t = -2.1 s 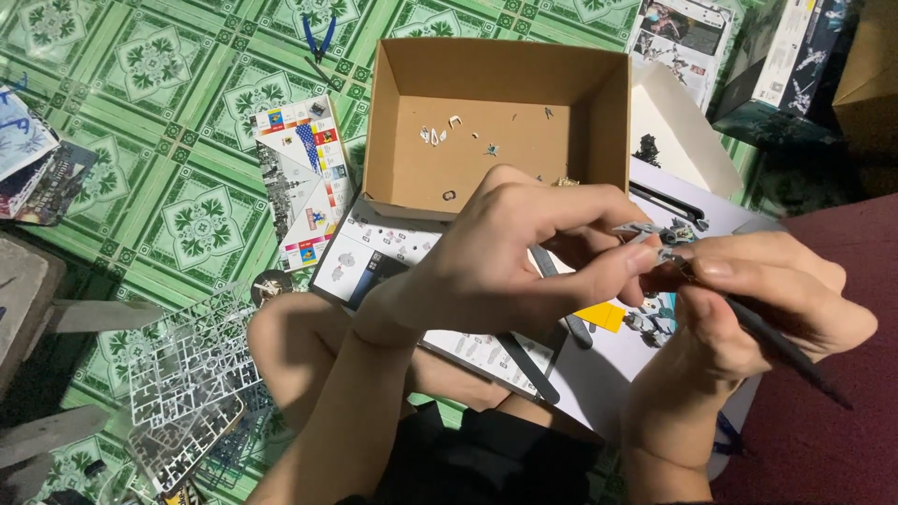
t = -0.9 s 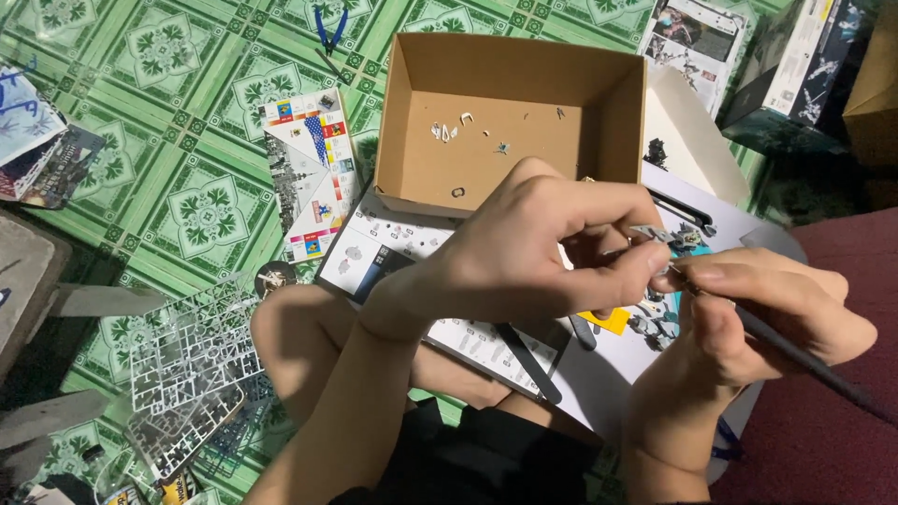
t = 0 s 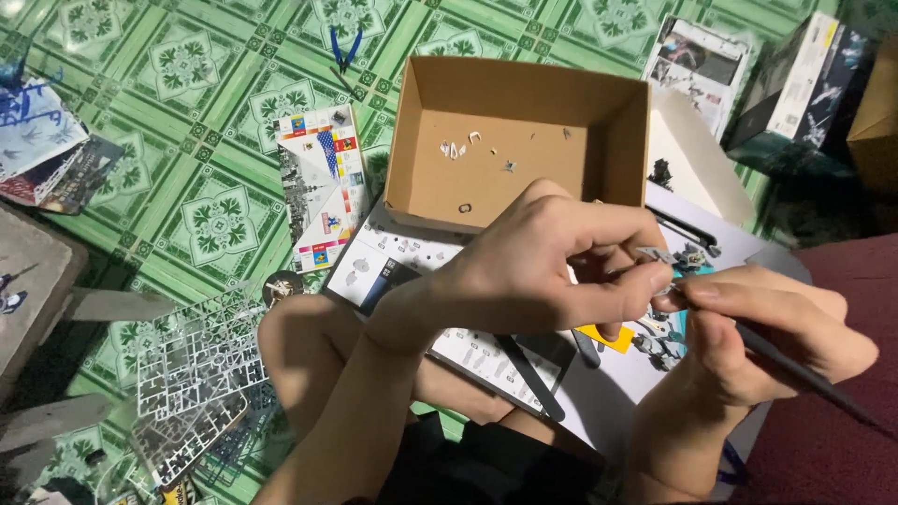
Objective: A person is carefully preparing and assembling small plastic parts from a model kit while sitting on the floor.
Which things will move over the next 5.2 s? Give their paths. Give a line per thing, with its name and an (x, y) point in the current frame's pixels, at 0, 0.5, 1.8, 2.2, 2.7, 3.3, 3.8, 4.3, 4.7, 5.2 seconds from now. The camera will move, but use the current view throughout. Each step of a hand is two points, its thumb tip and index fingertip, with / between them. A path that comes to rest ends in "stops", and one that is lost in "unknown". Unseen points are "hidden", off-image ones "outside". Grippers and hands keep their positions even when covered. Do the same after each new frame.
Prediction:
black-handled hobby knife: (783, 359) (781, 348) (746, 313) (758, 341) (790, 326) (782, 331) (774, 332) (783, 330) (783, 335) (781, 348)
small gray plastic model part: (657, 260) (648, 261) (637, 266) (649, 270) (667, 277) (667, 269) (655, 273) (658, 279) hidden hidden
left hand: (652, 290)/(648, 304) (649, 287)/(639, 301) (651, 299)/(621, 288) (645, 246)/(637, 255) (660, 269)/(642, 278) (656, 263)/(646, 274) (651, 267)/(640, 274) (655, 275)/(640, 285) (660, 284)/(639, 292) (650, 286)/(634, 300)
right hand: (693, 319)/(705, 289) (715, 319)/(712, 294) (683, 267)/(681, 256) (710, 264)/(713, 226) (732, 300)/(725, 281) (728, 289)/(721, 276) (723, 297)/(716, 279) (731, 301)/(726, 286) (731, 302)/(723, 291) (721, 324)/(710, 306)

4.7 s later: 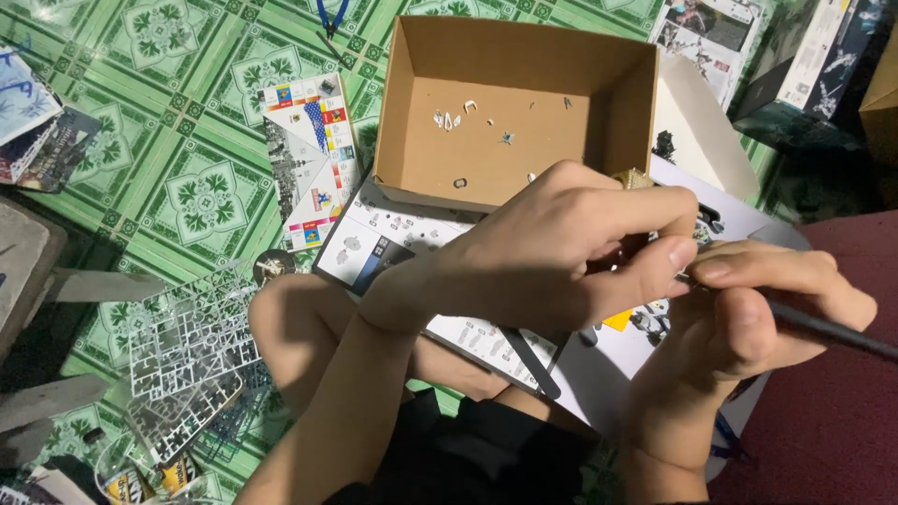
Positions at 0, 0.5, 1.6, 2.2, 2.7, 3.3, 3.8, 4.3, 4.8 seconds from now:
left hand: (679, 266)/(654, 276) (667, 269)/(647, 284) (662, 266)/(638, 285) (664, 264)/(642, 279) (662, 265)/(642, 279) (665, 263)/(641, 280) (669, 268)/(641, 284) (666, 267)/(644, 276) (662, 268)/(638, 284)
right hand: (746, 283)/(736, 271) (735, 307)/(722, 288) (730, 292)/(725, 275) (723, 292)/(719, 274) (729, 292)/(721, 276) (732, 288)/(727, 273) (726, 301)/(719, 279) (723, 295)/(719, 274) (713, 297)/(711, 277)

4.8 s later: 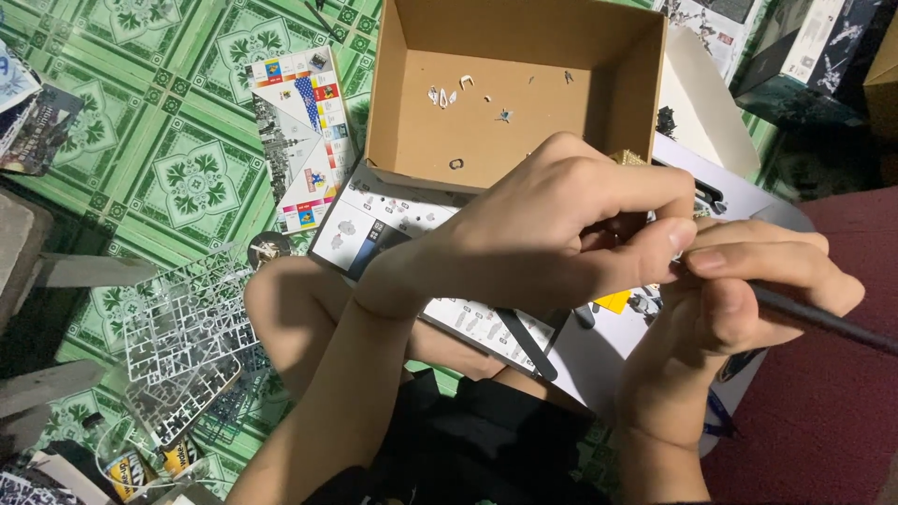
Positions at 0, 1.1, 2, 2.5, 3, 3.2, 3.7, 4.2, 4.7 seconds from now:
black-handled hobby knife: (797, 310) (774, 338) (763, 330) (764, 324) (765, 328) (762, 329) (764, 327) (768, 324) (758, 323)
left hand: (670, 251)/(643, 269) (670, 244)/(664, 253) (672, 238)/(663, 246) (673, 237)/(664, 243) (671, 238)/(660, 247) (669, 239)/(661, 246) (672, 239)/(659, 248) (673, 232)/(667, 239) (673, 235)/(661, 248)
right hand: (719, 281)/(716, 260) (717, 296)/(727, 269) (702, 296)/(716, 268) (710, 285)/(718, 261) (709, 290)/(716, 261) (707, 288)/(713, 263) (706, 284)/(712, 260) (711, 291)/(714, 259) (700, 284)/(705, 259)

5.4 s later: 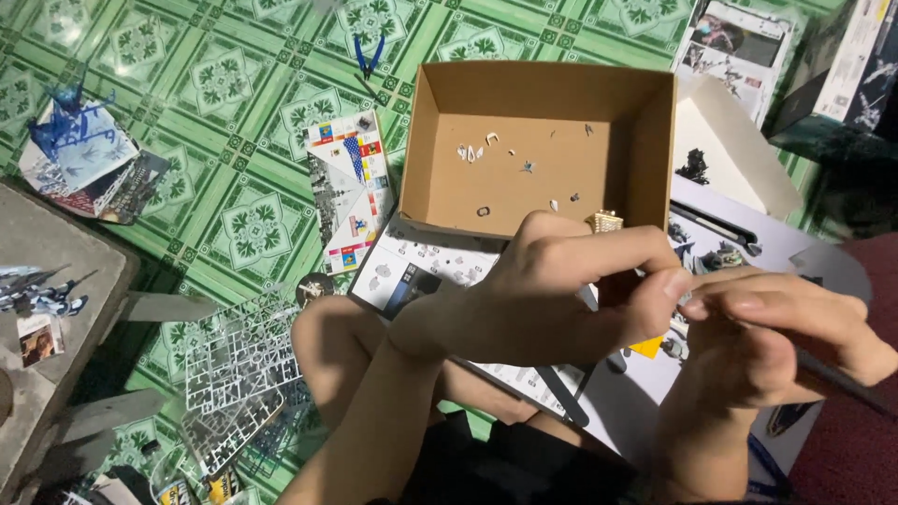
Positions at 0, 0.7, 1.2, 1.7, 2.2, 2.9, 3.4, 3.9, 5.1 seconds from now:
black-handled hobby knife: (808, 362) (793, 356) (789, 349) (804, 355) (842, 374) (803, 394) (797, 385) (791, 389) (778, 373)
small gray plastic model part: (685, 299) (680, 301) (687, 284) (693, 271) (691, 285) (689, 297) (677, 281) (687, 276) (695, 290)
left hand: (660, 291)/(652, 300) (661, 296)/(642, 308) (671, 288)/(661, 297) (672, 301)/(669, 284) (667, 302)/(658, 304) (679, 327)/(671, 306) (674, 312)/(699, 287) (683, 303)/(718, 278) (679, 304)/(713, 280)
right hand: (757, 323)/(744, 305) (744, 327)/(721, 311) (711, 305)/(710, 276) (717, 288)/(724, 276) (806, 284)/(787, 270) (778, 345)/(792, 308) (765, 357)/(788, 316) (750, 359)/(783, 332) (730, 325)/(761, 290)

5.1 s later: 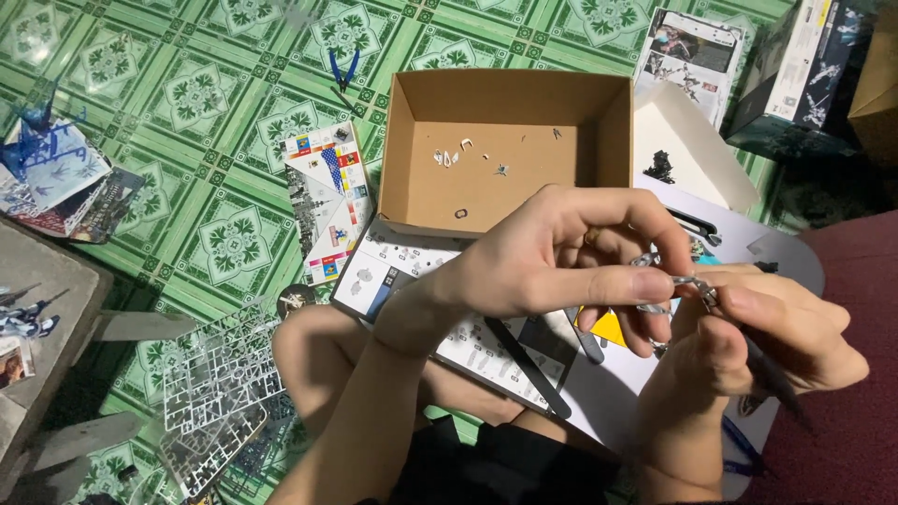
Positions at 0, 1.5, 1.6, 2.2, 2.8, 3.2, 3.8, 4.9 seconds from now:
black-handled hobby knife: (756, 358) (751, 360) (751, 362) (765, 391) (752, 391) (738, 368) (767, 351) (752, 358)
small gray plastic model part: (665, 279) (690, 300) (689, 300) (656, 282) (646, 285) (643, 281) (658, 272) (669, 252)
left hand: (650, 292)/(682, 268) (652, 303)/(673, 294) (657, 302)/(678, 291) (660, 309)/(654, 274) (656, 316)/(648, 275) (650, 314)/(639, 278) (659, 302)/(656, 268) (662, 285)/(675, 237)
right hand: (709, 314)/(736, 278) (704, 324)/(712, 302) (703, 321)/(717, 303) (748, 351)/(789, 318) (724, 355)/(738, 323) (715, 337)/(718, 311) (766, 348)/(753, 290) (740, 317)/(769, 280)

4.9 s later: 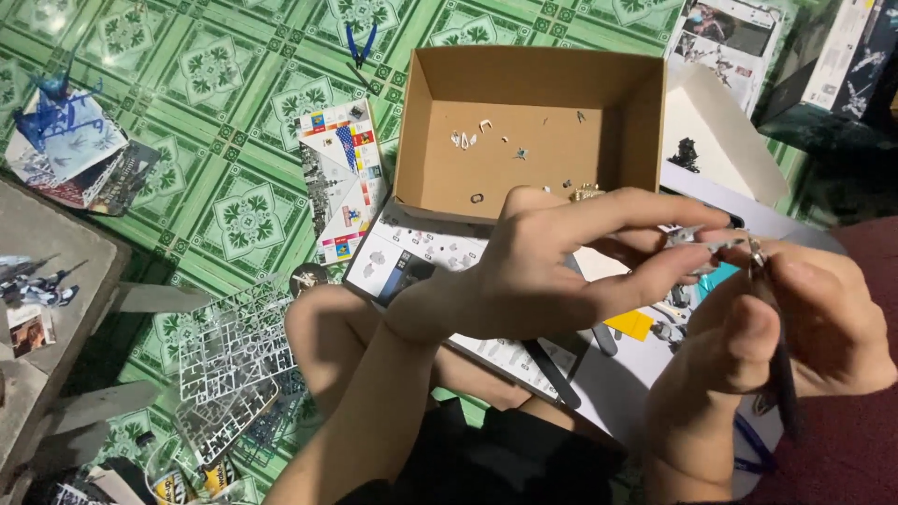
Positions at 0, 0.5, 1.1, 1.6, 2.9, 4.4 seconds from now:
black-handled hobby knife: (779, 353) (796, 337) (799, 329) (821, 343) (799, 367) (826, 378)
small gray plastic model part: (697, 240) (713, 256) (722, 238) (734, 247) (709, 290) (707, 269)
left hand: (690, 274)/(708, 224) (696, 286)/(711, 251) (690, 283)/(725, 211) (698, 294)/(741, 196) (696, 314)/(701, 288) (704, 291)/(716, 271)
right hand: (768, 311)/(803, 273) (747, 274)/(793, 268) (763, 257)/(798, 254) (786, 268)/(820, 263) (756, 308)/(759, 283) (781, 318)/(785, 296)

